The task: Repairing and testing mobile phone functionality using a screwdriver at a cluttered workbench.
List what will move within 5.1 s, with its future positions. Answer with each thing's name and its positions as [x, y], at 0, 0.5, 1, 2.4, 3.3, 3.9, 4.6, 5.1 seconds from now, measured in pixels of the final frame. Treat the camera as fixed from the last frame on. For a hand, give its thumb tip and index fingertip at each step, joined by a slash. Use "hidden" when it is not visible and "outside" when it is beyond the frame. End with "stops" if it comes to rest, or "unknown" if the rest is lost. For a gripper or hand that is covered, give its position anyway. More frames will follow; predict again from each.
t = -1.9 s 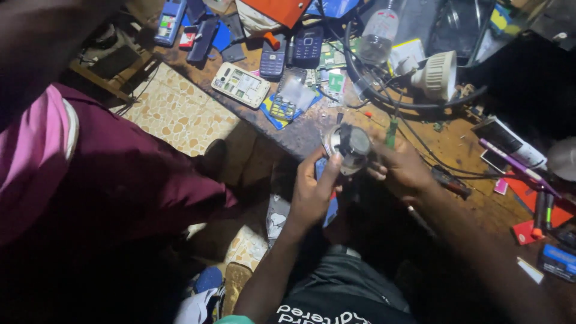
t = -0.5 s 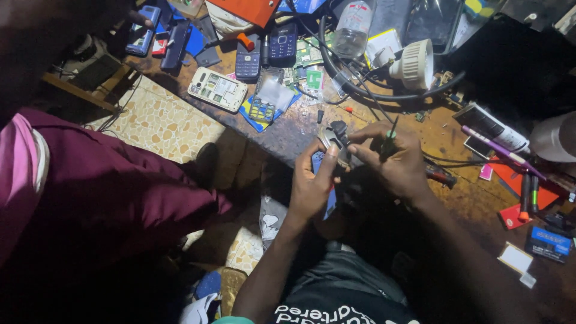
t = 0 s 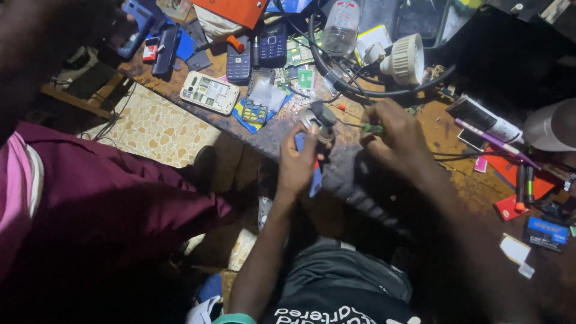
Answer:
small round metal speaker: [319, 121] [305, 122] stops
blue phone with red battery: [311, 167] [283, 174] [290, 184] [331, 207] [339, 216] [340, 205] [344, 215] [347, 225]
green-handled screwdriver: [369, 129] [370, 153] [386, 192] [379, 222] [377, 222] [379, 213] [393, 225] [417, 235]
left hand: [314, 128]/[318, 138] [303, 138]/[301, 138] [295, 154]/[284, 132] [299, 169]/[351, 173] [312, 184]/[361, 186] [303, 168]/[366, 178] [306, 174]/[368, 191] [310, 181]/[374, 201]
right hand: [359, 137]/[364, 125] [376, 166]/[369, 147] [385, 205]/[388, 175] [387, 247]/[376, 220] [398, 259]/[378, 221] [413, 239]/[368, 206] [412, 259]/[396, 226] [439, 269]/[419, 234]

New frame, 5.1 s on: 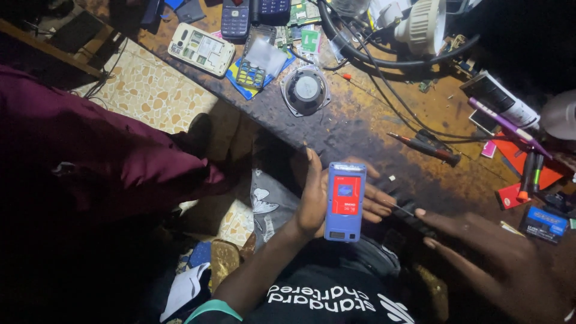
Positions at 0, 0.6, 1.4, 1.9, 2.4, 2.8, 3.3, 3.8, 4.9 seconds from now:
blue phone with red battery: [345, 202] [345, 203] [338, 156] [343, 168] [350, 179] [350, 197] hidden hidden [333, 226]
green-handled screwdriver: [418, 217] [420, 205] [418, 158] [393, 159] [393, 163] [395, 187] [395, 228] [375, 239] [383, 224]
left hand: [309, 153]/[376, 179] [310, 160]/[378, 181] [305, 118]/[371, 123] [336, 129]/[370, 148] [344, 138]/[380, 162] [353, 158]/[379, 180] [361, 203]/[372, 211] [345, 214]/[361, 218] [324, 186]/[358, 201]
right hand: [437, 253]/[420, 216] [432, 230]/[422, 194] [417, 174]/[419, 153] [407, 181]/[405, 159] [408, 182]/[404, 165] [417, 211]/[408, 188] [412, 253]/[403, 230] [386, 265]/[385, 242] [392, 248]/[389, 228]

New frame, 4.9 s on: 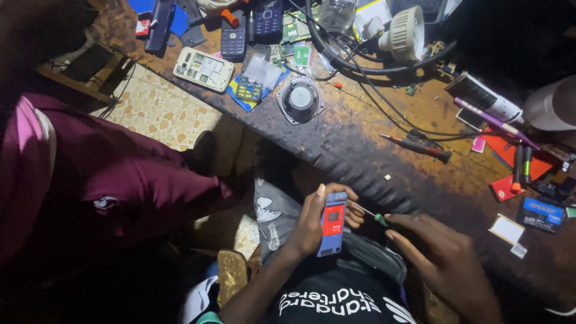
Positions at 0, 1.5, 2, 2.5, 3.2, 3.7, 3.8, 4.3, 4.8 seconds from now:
blue phone with red battery: [333, 223] [336, 215] [332, 214] [326, 188] [322, 199] [323, 189] [324, 189] [323, 191] [321, 209]
green-handled screwdriver: [380, 219] [377, 222] [371, 220] [378, 207] [343, 216] [345, 225] [345, 227] stops
left hand: [322, 185]/[356, 199] [353, 209]/[354, 209] [349, 207]/[349, 209] [337, 175]/[349, 182] [302, 156]/[341, 172] [340, 181]/[340, 183] [342, 183]/[342, 184] [340, 185]/[343, 187] [325, 177]/[341, 177]
right hand: [391, 241]/[386, 222] [384, 238]/[382, 214] [379, 234]/[377, 220] [387, 231]/[384, 212] [357, 243]/[352, 222] [354, 248]/[344, 226] [356, 241]/[347, 223] [355, 240]/[350, 225] [360, 249]/[354, 233]

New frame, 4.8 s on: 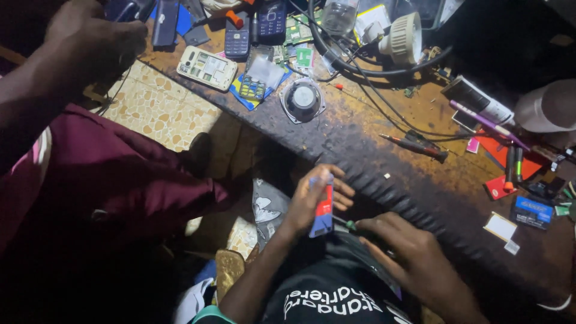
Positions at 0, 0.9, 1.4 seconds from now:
blue phone with red battery: [322, 207] [329, 210] [335, 196]
green-handled screwdriver: [350, 225] [357, 215] [362, 206]
right hand: [362, 245]/[356, 230] [372, 242]/[356, 223] [371, 233]/[367, 219]

